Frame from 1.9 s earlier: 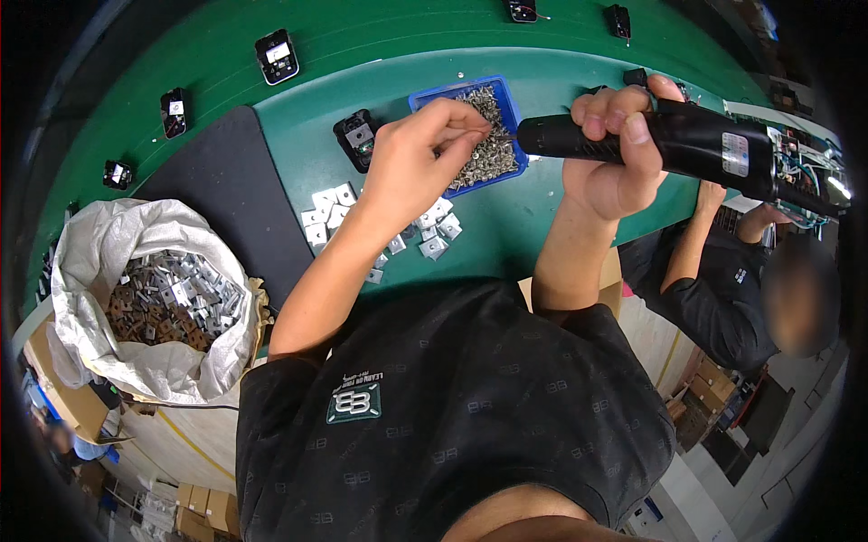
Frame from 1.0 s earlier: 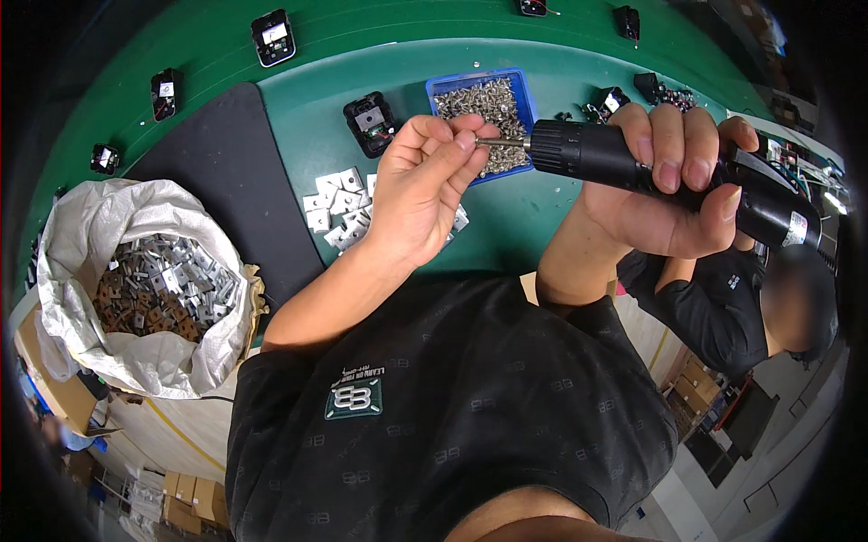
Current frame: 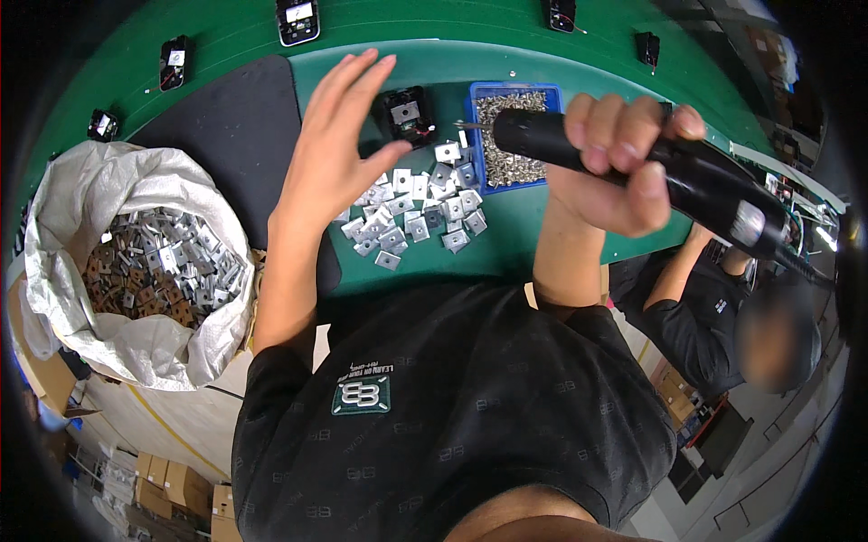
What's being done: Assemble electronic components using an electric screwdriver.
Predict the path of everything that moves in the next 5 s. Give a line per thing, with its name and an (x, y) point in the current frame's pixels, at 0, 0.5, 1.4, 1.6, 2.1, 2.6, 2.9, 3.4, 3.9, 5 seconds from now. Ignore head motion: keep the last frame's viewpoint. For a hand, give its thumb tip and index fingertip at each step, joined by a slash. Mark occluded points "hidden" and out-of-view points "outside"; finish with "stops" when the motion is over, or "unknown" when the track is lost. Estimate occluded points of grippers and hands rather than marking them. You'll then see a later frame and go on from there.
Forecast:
black electric screwdriver: (644, 160) (554, 103) (552, 98) (551, 97) (548, 97) (655, 87) (679, 128) (699, 158) (634, 133) (675, 169)
left hand: (391, 136)/(383, 58) (411, 147)/(401, 81) (412, 148)/(405, 82) (410, 148)/(404, 81) (413, 146)/(405, 81) (461, 223)/(490, 128) (553, 271)/(600, 201) (559, 212)/(583, 176) (434, 192)/(454, 145) (514, 213)/(546, 199)
right hand: (649, 183)/(694, 111) (511, 91)/(563, 47) unknown

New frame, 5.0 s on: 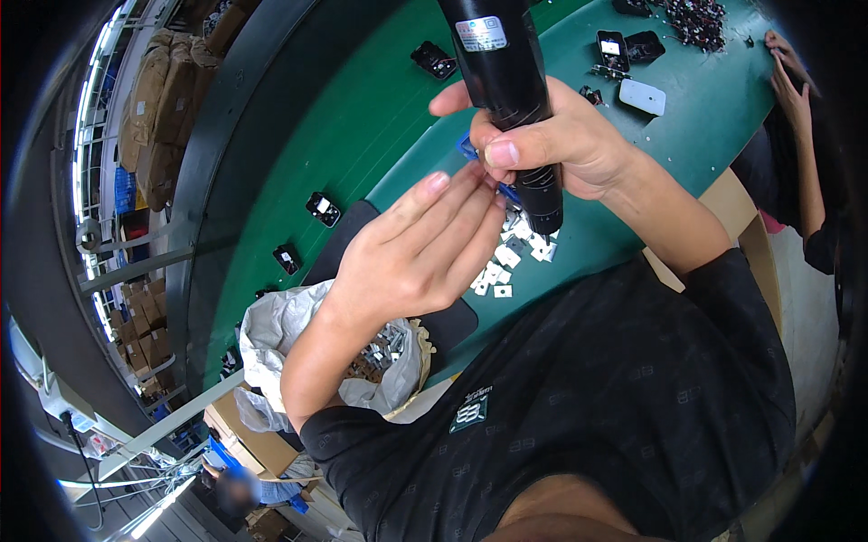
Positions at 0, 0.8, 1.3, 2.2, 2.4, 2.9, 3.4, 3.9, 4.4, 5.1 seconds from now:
black electric screwdriver: (513, 98) (530, 99) (515, 91) (532, 104) (538, 100) (540, 100) (529, 105) (551, 97) (550, 104) (537, 120)
left hand: (470, 225)/(482, 201) (452, 223)/(464, 204) (442, 218)/(460, 196) (464, 221)/(471, 203) (461, 224)/(468, 189) (453, 217)/(461, 186) (450, 211)/(460, 193) (457, 220)/(504, 204) (457, 208)/(501, 194) (413, 183)/(505, 164)
right hand: (492, 159)/(433, 109) (501, 170)/(455, 119) (490, 167)/(456, 112) (527, 187)/(473, 135) (514, 177)/(469, 123) (511, 175)/(474, 121) (500, 172)/(478, 118) (527, 165)/(488, 117) (529, 173)/(491, 124) (510, 193)/(489, 144)

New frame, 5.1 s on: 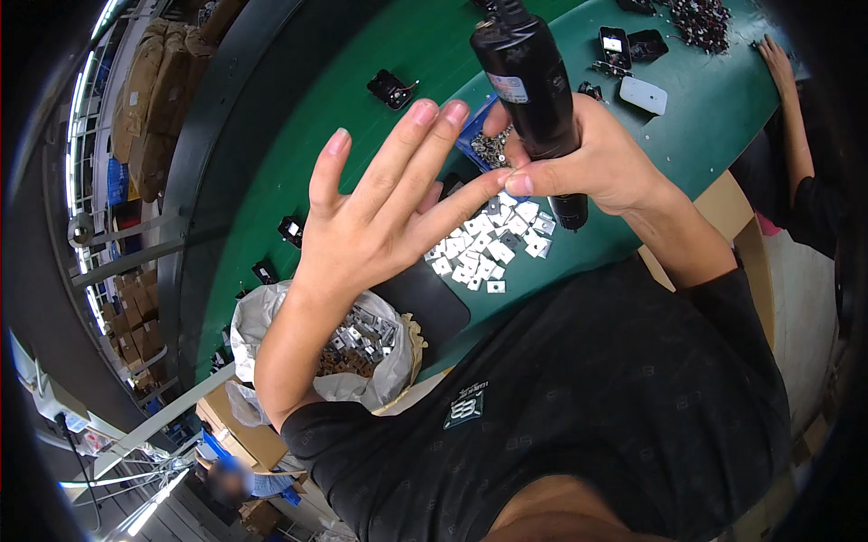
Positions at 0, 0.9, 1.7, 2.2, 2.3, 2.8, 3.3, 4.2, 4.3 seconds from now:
black electric screwdriver: (538, 115) (547, 117) (611, 79) (545, 61) (541, 64) (538, 64) (548, 51) (586, 43) (586, 46)
black plastic housing with wires: hidden hidden (449, 200) (433, 178) (422, 178) (345, 173) (313, 194) stops
left hand: (409, 176)/(505, 159) (423, 176)/(500, 161) (426, 186)/(390, 149) (460, 200)/(415, 156) (448, 194)/(401, 151) (372, 173)/(329, 152) (443, 241)/(429, 238) (456, 257)/(438, 252) (455, 258)/(437, 252)
right hand: (509, 189)/(488, 138) (515, 192)/(484, 132) (565, 110)/(551, 36) (498, 93)/(490, 41) (492, 96)/(487, 44) (494, 92)/(486, 38) (504, 75)/(499, 25) (541, 68)/(532, 11) (540, 69)/(532, 13)

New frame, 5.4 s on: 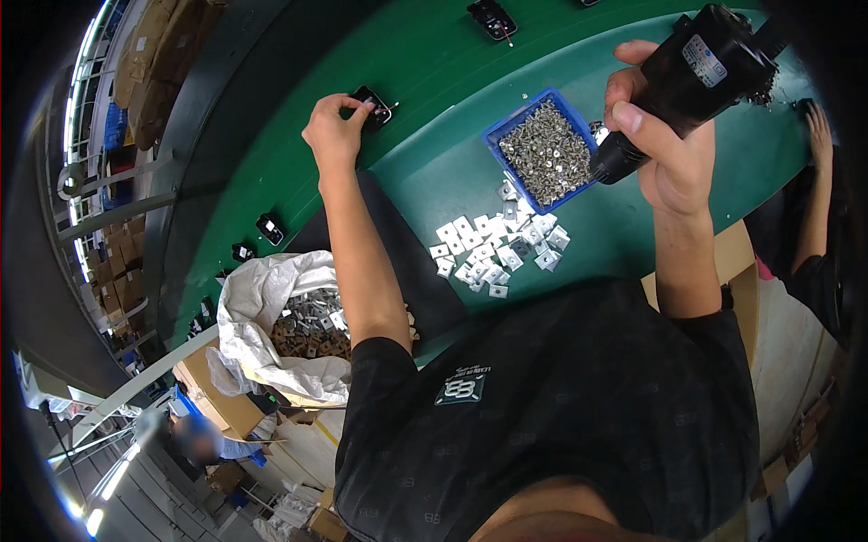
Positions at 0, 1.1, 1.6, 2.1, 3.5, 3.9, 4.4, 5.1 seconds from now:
black electric screwdriver: (678, 98) (672, 112) (678, 147) (660, 161) (470, 147) (466, 161) (459, 168) (630, 206)
black plastic housing with wires: (370, 108) (450, 190) (442, 190) (442, 190) (454, 189) (457, 188) (459, 180) (453, 148)
square metal plate: (368, 106) (453, 181) (441, 187) (441, 187) (442, 186) (441, 187) (441, 184) (432, 161)
left hand: (369, 104)/(354, 103) (453, 180)/(439, 162) (561, 206)/(552, 169) (561, 208)/(545, 200) (487, 205)/(452, 153) (486, 203)/(455, 153) (494, 194)/(458, 146) (489, 156)/(429, 119)
right hand: (625, 113)/(619, 49) (706, 105)/(677, 20) (747, 162)/(709, 55) (723, 194)/(691, 56) (472, 151)/(448, 97) (451, 169)/(463, 122) (458, 178)/(446, 122) (582, 195)/(640, 89)

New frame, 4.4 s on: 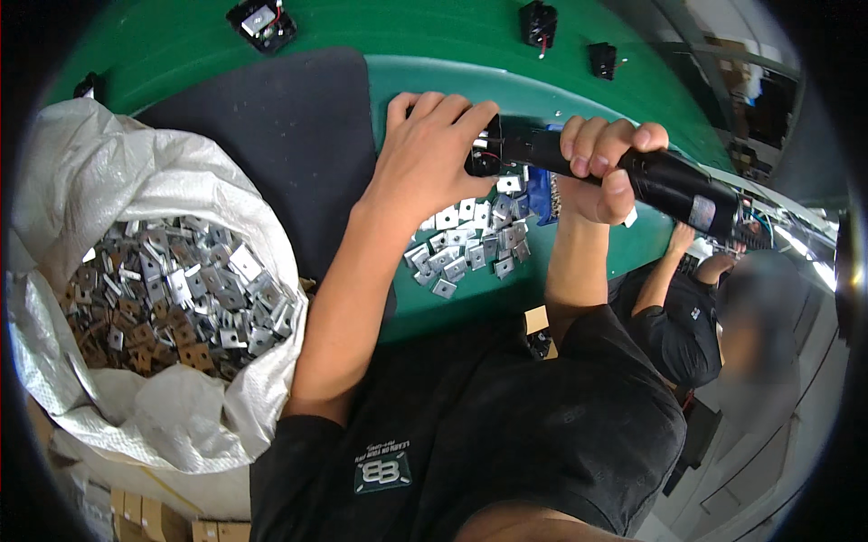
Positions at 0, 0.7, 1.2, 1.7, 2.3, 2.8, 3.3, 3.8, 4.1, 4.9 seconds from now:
black electric screwdriver: (621, 169) (704, 272) (691, 170) (678, 151) (691, 174) (708, 177) (709, 177) (695, 177) (691, 190) (682, 204)
black plastic housing with wires: (483, 146) (503, 102) (443, 81) (401, 4) (337, 10) stops
black plastic housing with wires: (538, 23) (538, 23) (538, 23) (538, 23) (538, 23) (538, 23) (507, 12) (491, 144) (493, 141) (500, 130)
square metal plate: (480, 140) (499, 100) (444, 79) (413, 1) outside stops
square metal plate: hidden hidden hidden hidden hidden (527, 11) (490, 8) (484, 139) (488, 138) (504, 134)
left hand: (485, 178)/(494, 111) (513, 141)/(493, 64) (459, 121)/(441, 52) (433, 30)/outside (493, 194)/(492, 173) (511, 8)/outside (483, 3)/outside (468, 143)/(469, 113) (525, 181)/(536, 138) (545, 195)/(548, 168)
right hand: (619, 178)/(653, 135) (700, 258)/(743, 230) (689, 153)/(704, 124) (691, 180)/(713, 131) (716, 201)/(725, 125) (710, 191)/(726, 137) (707, 200)/(723, 143) (720, 214)/(737, 157) (730, 235)/(748, 176) (729, 263)/(752, 195)

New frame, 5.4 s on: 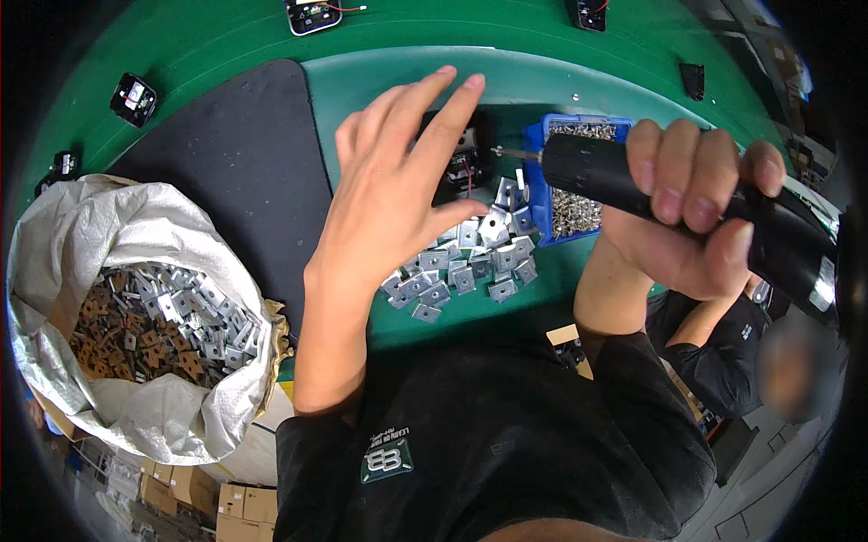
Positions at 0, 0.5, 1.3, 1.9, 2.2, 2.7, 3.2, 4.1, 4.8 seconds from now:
black electric screwdriver: (692, 201) (653, 169) (685, 206) (729, 202) (721, 189) (743, 199) (758, 222) (749, 219) (740, 253)
black plastic housing with wires: (464, 156) (468, 152) (470, 131) outside stops
black plastic housing with wires: (587, 12) (587, 12) (587, 12) (587, 12) (587, 12) (587, 12) (587, 12) (511, 11) hidden
square metal plate: (465, 141) (465, 138) (470, 120) outside stops
square metal plate: hidden hidden hidden hidden hidden (491, 104) outside outside hidden
left hand: (473, 206)/(475, 91) (471, 190)/(473, 102) (472, 163)/(480, 79) (491, 114)/(489, 54) (502, 187)/(494, 165) (482, 115)/(476, 99) outside outside (529, 208)/(550, 153)
right hand: (733, 272)/(779, 183) (649, 184)/(694, 96) (691, 225)/(765, 107) (723, 190)/(761, 135) (707, 169)/(746, 114) (741, 197)/(766, 124) (751, 246)/(787, 150) (760, 255)/(797, 152) (770, 332)/(825, 246)

